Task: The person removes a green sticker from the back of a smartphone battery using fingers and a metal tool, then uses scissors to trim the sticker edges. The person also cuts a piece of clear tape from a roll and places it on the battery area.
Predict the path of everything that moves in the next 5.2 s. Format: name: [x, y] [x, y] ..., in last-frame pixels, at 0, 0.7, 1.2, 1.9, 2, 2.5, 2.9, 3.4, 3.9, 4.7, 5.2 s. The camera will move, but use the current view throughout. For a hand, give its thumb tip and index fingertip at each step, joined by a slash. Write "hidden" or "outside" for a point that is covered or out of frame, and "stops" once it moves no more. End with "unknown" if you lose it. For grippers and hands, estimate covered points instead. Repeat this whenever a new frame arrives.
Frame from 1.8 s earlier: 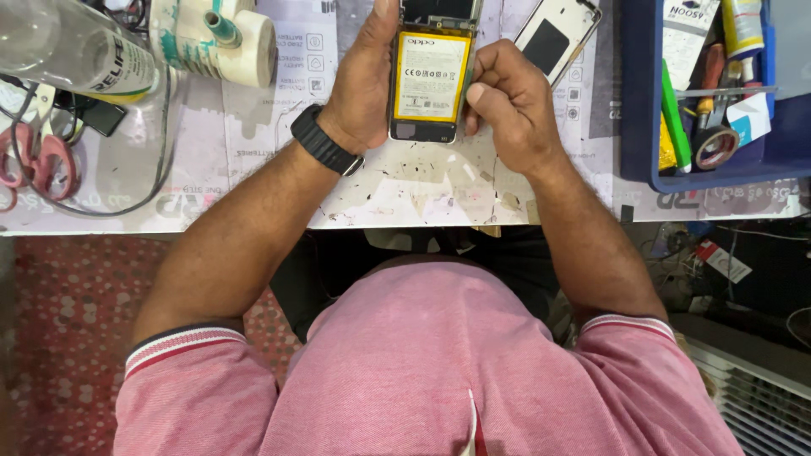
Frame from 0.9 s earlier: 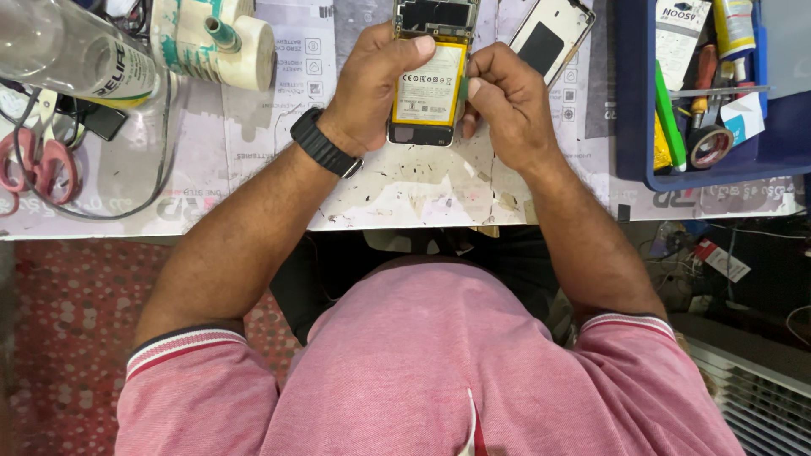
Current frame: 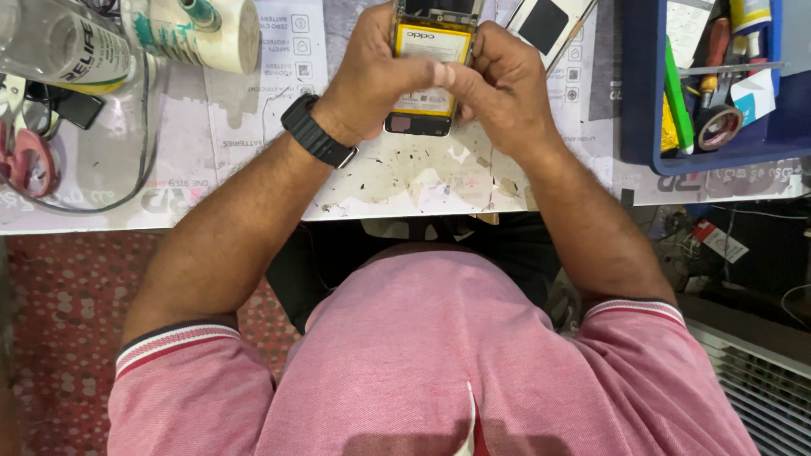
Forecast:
opened smartphone with yellow-edged battery: [430, 54] [436, 55] [430, 47] [431, 50] [431, 50] [431, 50] [430, 52] [426, 50] [428, 50] [442, 35] [438, 40]
left hand: [440, 71]/[451, 43] [439, 72]/[448, 38] [433, 64]/[436, 21] [432, 66]/[438, 17] [433, 67]/[437, 16] [431, 66]/[440, 26] [427, 66]/[439, 24] [425, 68]/[436, 23] [422, 66]/[433, 21] [436, 61]/outside [433, 62]/outside
right hand: [449, 69]/[455, 70] [487, 59]/[470, 68] [470, 86]/[464, 65] [480, 56]/[464, 71] [480, 56]/[465, 70] [480, 55]/[468, 71] [478, 55]/[468, 72] [477, 55]/[465, 70] [477, 56]/[466, 71] [468, 36]/[490, 50] [469, 38]/[485, 50]

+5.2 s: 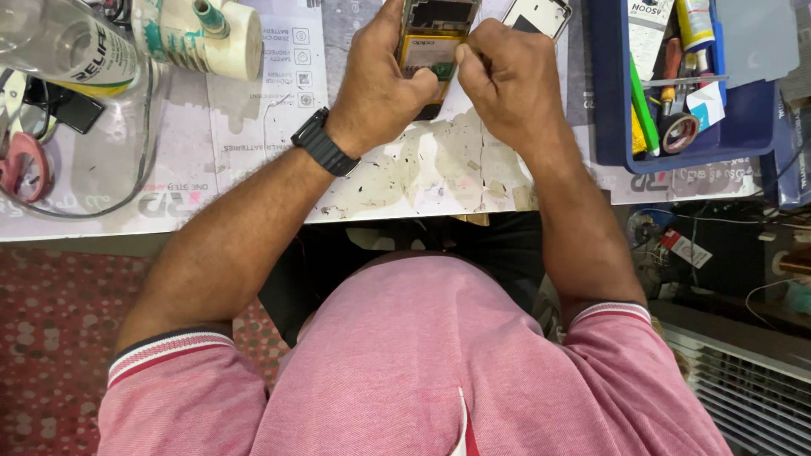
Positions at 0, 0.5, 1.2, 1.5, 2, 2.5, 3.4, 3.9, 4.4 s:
opened smartphone with yellow-edged battery: [432, 47] [430, 49] [428, 53] [421, 47] [416, 44] [423, 55] [423, 61] [416, 62] [415, 63]
left hand: [427, 67]/[438, 3] [424, 68]/[432, 10] [428, 65]/[435, 18] [422, 61]/[425, 21] [419, 58]/[421, 23] [422, 71]/[434, 41] [449, 73]/[434, 41] [437, 57]/[427, 35] [436, 57]/[431, 47]
right hand: [461, 46]/[476, 57] [458, 49]/[474, 64] [470, 47]/[478, 55] [455, 75]/[468, 85] [480, 69]/[473, 84] [464, 68]/[452, 86] [440, 78]/[457, 100] [427, 97]/[445, 96] [425, 101]/[444, 98]

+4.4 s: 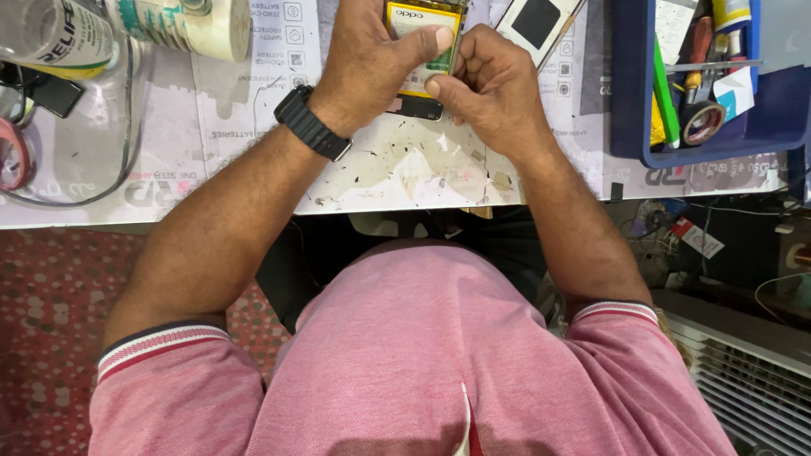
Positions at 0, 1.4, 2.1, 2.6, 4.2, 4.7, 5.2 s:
opened smartphone with yellow-edged battery: [421, 39] [423, 43] [423, 46] [425, 47] [403, 64] stops
right hand: [431, 82]/[452, 78] [445, 64]/[455, 77] [430, 78]/[446, 77] [430, 81]/[442, 78] [464, 42]/[478, 51] [445, 48]/[467, 56] [446, 58]/[466, 56]

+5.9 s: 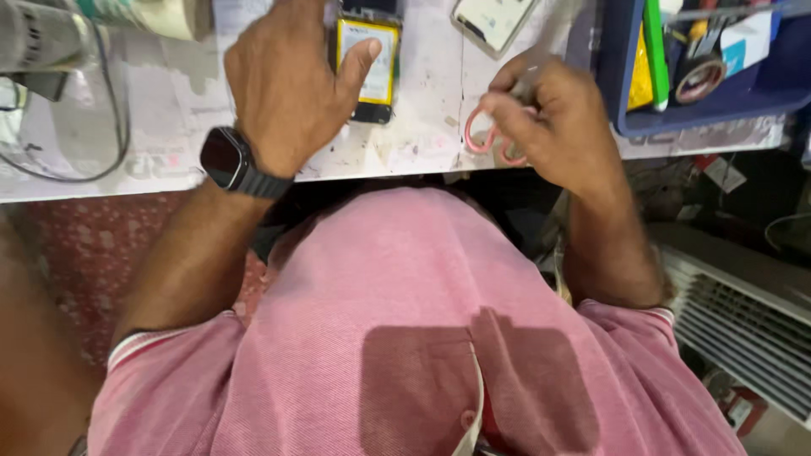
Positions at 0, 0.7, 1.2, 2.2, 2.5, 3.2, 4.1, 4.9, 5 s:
opened smartphone with yellow-edged battery: [367, 49] [366, 39] [364, 32] [364, 3] outside outside outside outside outside
pink-handled scissors: [517, 104] [455, 72] [518, 39] stops
right hand: [483, 96]/[506, 96] [467, 75]/[470, 50] [366, 72]/[395, 48] [378, 46]/[405, 23] outside outside outside outside outside

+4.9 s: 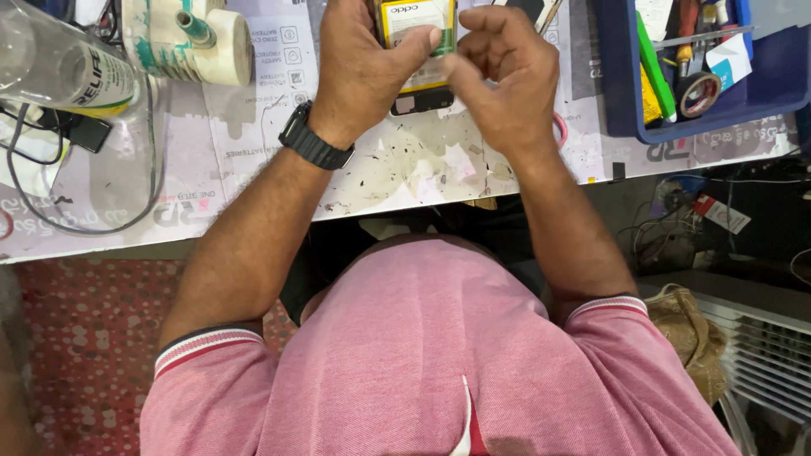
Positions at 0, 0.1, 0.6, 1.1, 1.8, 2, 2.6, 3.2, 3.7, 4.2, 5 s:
opened smartphone with yellow-edged battery: [416, 34] [416, 33] [418, 35] [427, 37] [423, 44] [424, 44] [426, 51] [425, 59] [418, 76] [418, 84] [402, 67]
left hand: [435, 30]/[421, 15] [434, 31]/[421, 19] [434, 32]/[414, 2] [443, 40]/outside [441, 44]/outside [439, 43]/outside [441, 49]/[429, 24] [433, 28]/[460, 23] [393, 8]/[448, 32] [392, 17]/[426, 23] outside/[397, 0]
right hand: [452, 58]/[462, 26] [439, 60]/[463, 22] [453, 43]/[461, 24] [474, 33]/[477, 14] [466, 27]/[470, 47] [466, 24]/[467, 50] [458, 47]/[472, 67] [455, 57]/[475, 73] [443, 73]/[467, 88] [449, 79]/[466, 92] [437, 94]/[457, 95]

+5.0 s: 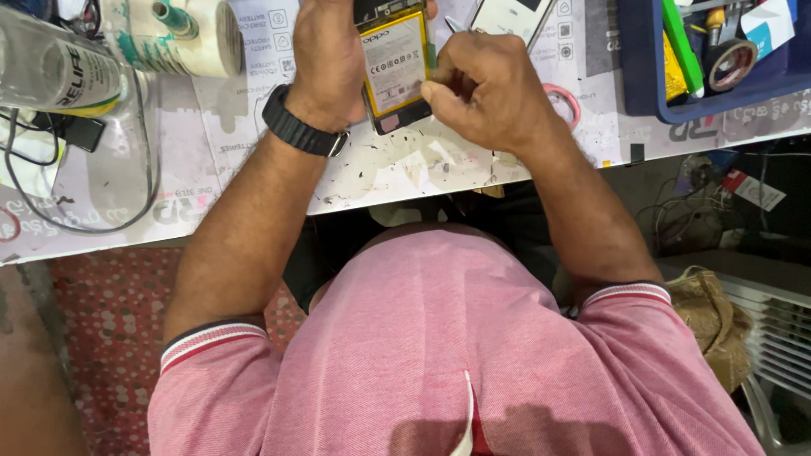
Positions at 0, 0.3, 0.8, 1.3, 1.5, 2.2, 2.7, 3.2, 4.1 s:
left hand: outside outside/[413, 0] outside/[419, 9] outside/[415, 1] outside outside outside outside outside
right hand: [432, 80]/[453, 80] [436, 80]/[460, 86] [435, 90]/[459, 93] [436, 75]/[455, 79] [436, 51]/[457, 63] [443, 54]/[455, 61] [444, 62]/[455, 66] [431, 67]/[453, 68] [413, 76]/[445, 68]

